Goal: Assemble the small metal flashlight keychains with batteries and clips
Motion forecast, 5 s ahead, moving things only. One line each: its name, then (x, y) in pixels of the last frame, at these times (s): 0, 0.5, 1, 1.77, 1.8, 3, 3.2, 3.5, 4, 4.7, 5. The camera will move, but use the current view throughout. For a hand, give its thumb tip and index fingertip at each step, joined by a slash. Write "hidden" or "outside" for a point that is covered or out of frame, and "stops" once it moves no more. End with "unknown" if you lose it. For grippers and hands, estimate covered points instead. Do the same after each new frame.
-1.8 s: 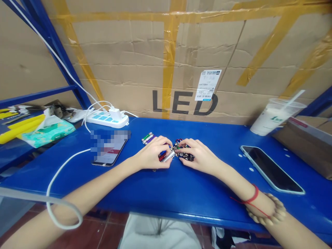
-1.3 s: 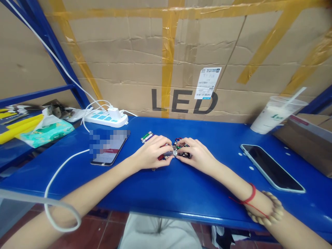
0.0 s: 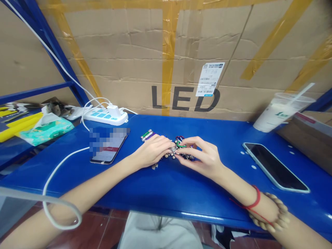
silver flashlight body: (171, 149) (171, 148) (167, 145) (169, 145) (169, 146) (172, 147) (172, 147) (172, 149) (168, 138) (170, 143) (170, 142)
left hand: (172, 149)/(174, 149) (169, 146)/(172, 145) (162, 140)/(171, 143) (171, 148)/(170, 147) (170, 149)/(170, 148) (173, 150)/(177, 145) (173, 149)/(176, 144) (172, 151)/(176, 147) (167, 139)/(169, 137) (171, 145)/(172, 143) (170, 146)/(172, 142)
right hand: (179, 154)/(175, 152) (180, 148)/(181, 148) (175, 156)/(175, 154) (175, 159)/(175, 159) (175, 159)/(176, 159) (181, 149)/(176, 148) (180, 151)/(176, 150) (178, 152)/(175, 151) (172, 163)/(166, 155) (173, 161)/(171, 160) (177, 147)/(177, 144)

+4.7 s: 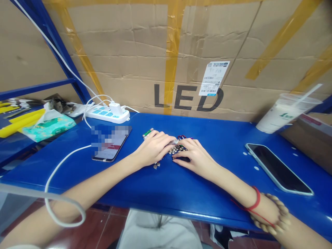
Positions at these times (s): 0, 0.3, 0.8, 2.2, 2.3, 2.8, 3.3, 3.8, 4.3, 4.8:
silver flashlight body: (172, 142) (173, 141) (173, 147) (169, 136) (168, 136) (169, 135) (174, 146) (174, 147) (172, 142) (173, 144)
left hand: (173, 144)/(175, 142) (173, 144)/(175, 141) (176, 151)/(178, 149) (169, 139)/(170, 137) (169, 138)/(170, 137) (169, 138)/(170, 136) (175, 149)/(176, 148) (176, 150)/(177, 148) (174, 145)/(174, 142) (175, 147)/(175, 142)
right hand: (174, 160)/(172, 159) (180, 146)/(180, 143) (181, 150)/(178, 149) (166, 181)/(158, 167) (167, 177)/(162, 167) (173, 163)/(171, 161) (184, 146)/(179, 143) (181, 150)/(179, 150) (187, 144)/(188, 144) (190, 150)/(188, 147)

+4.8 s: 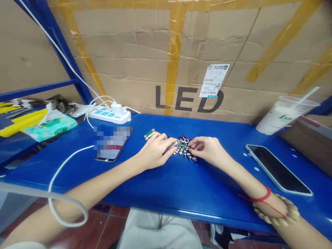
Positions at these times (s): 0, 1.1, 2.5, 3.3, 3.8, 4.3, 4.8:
silver flashlight body: (174, 145) (176, 146) (178, 149) (178, 151) (177, 156) (178, 154) (176, 148)
left hand: (176, 147)/(176, 143) (180, 146)/(179, 155) (184, 149)/(182, 162) (182, 152)/(184, 160) (181, 157)/(180, 162) (180, 155)/(179, 158) (179, 150)/(178, 153)
right hand: (191, 150)/(189, 148) (189, 146)/(184, 143) (187, 147)/(181, 136) (183, 152)/(183, 153) (180, 158)/(187, 161) (178, 155)/(185, 161) (186, 138)/(183, 149)

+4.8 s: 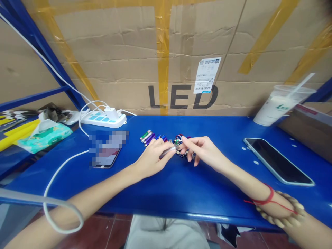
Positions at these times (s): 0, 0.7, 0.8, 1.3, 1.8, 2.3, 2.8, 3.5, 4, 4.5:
silver flashlight body: (172, 149) (171, 149) (170, 146) (169, 144) (158, 136) (159, 139) (159, 137) (159, 137) (159, 138) (158, 140)
silver carabiner clip with end cap: hidden hidden hidden hidden hidden (189, 150) (188, 150) (188, 148) (181, 140) (174, 144)
green carabiner clip: hidden (181, 145) (181, 145) (181, 145) (197, 137) (192, 141) stops
left hand: (175, 151)/(174, 154) (174, 152)/(175, 149) (171, 148)/(173, 146) (171, 145)/(172, 144) (162, 131)/(164, 134) (163, 132)/(166, 137) (162, 132)/(166, 137) (162, 133)/(166, 140) (161, 132)/(165, 145) (170, 141)/(162, 145)
right hand: (181, 138)/(179, 150) (188, 139)/(183, 135) (194, 141)/(184, 133) (183, 147)/(180, 144) (194, 135)/(191, 134) (188, 142)/(192, 143) (193, 151)/(191, 150) (190, 146)/(192, 151) (183, 138)/(185, 144) (176, 144)/(177, 149)

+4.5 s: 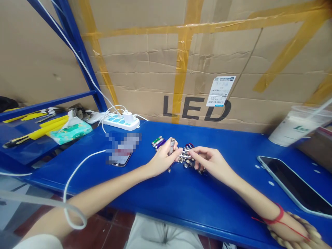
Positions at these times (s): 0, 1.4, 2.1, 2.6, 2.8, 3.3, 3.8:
silver flashlight body: (172, 146) (166, 142) (168, 145) (171, 147) (172, 148) (174, 151) (175, 153)
silver carabiner clip with end cap: (186, 152) (180, 149) (180, 152) (182, 156) (183, 157) (188, 145) (182, 149)
left hand: (183, 148)/(175, 151) (180, 145)/(170, 145) (180, 148)/(172, 148) (181, 151)/(174, 153) (180, 151)/(174, 153) (185, 153)/(174, 158) (187, 156)/(174, 161)
right hand: (188, 152)/(188, 157) (181, 153)/(179, 149) (182, 157)/(177, 150) (182, 160)/(181, 163) (182, 159)/(181, 163) (190, 148)/(186, 146) (186, 152)/(179, 148)

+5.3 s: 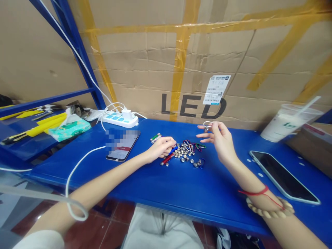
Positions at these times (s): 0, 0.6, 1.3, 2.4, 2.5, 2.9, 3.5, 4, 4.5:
silver flashlight body: (214, 127) (224, 135) (227, 137) (222, 136) stops
silver carabiner clip with end cap: (207, 125) hidden hidden (230, 145) stops
red flashlight body: (168, 158) (168, 158) (168, 158) (174, 150) (173, 147) (170, 135) (175, 146) (176, 147) (175, 154)
left hand: (179, 141)/(170, 146) (177, 139)/(171, 144) (176, 146)/(170, 149) (173, 153)/(175, 153) (175, 150)/(177, 150) (176, 137)/(176, 135) (183, 150)/(180, 145) (180, 149)/(184, 146) (173, 153)/(177, 156)
right hand: (213, 120)/(208, 126) (222, 137)/(225, 137) (224, 144)/(228, 149) (193, 147)/(190, 146) (191, 148)/(187, 147) (184, 155)/(179, 153) (183, 156)/(182, 157) (186, 153)/(186, 154) (187, 153)/(185, 154)

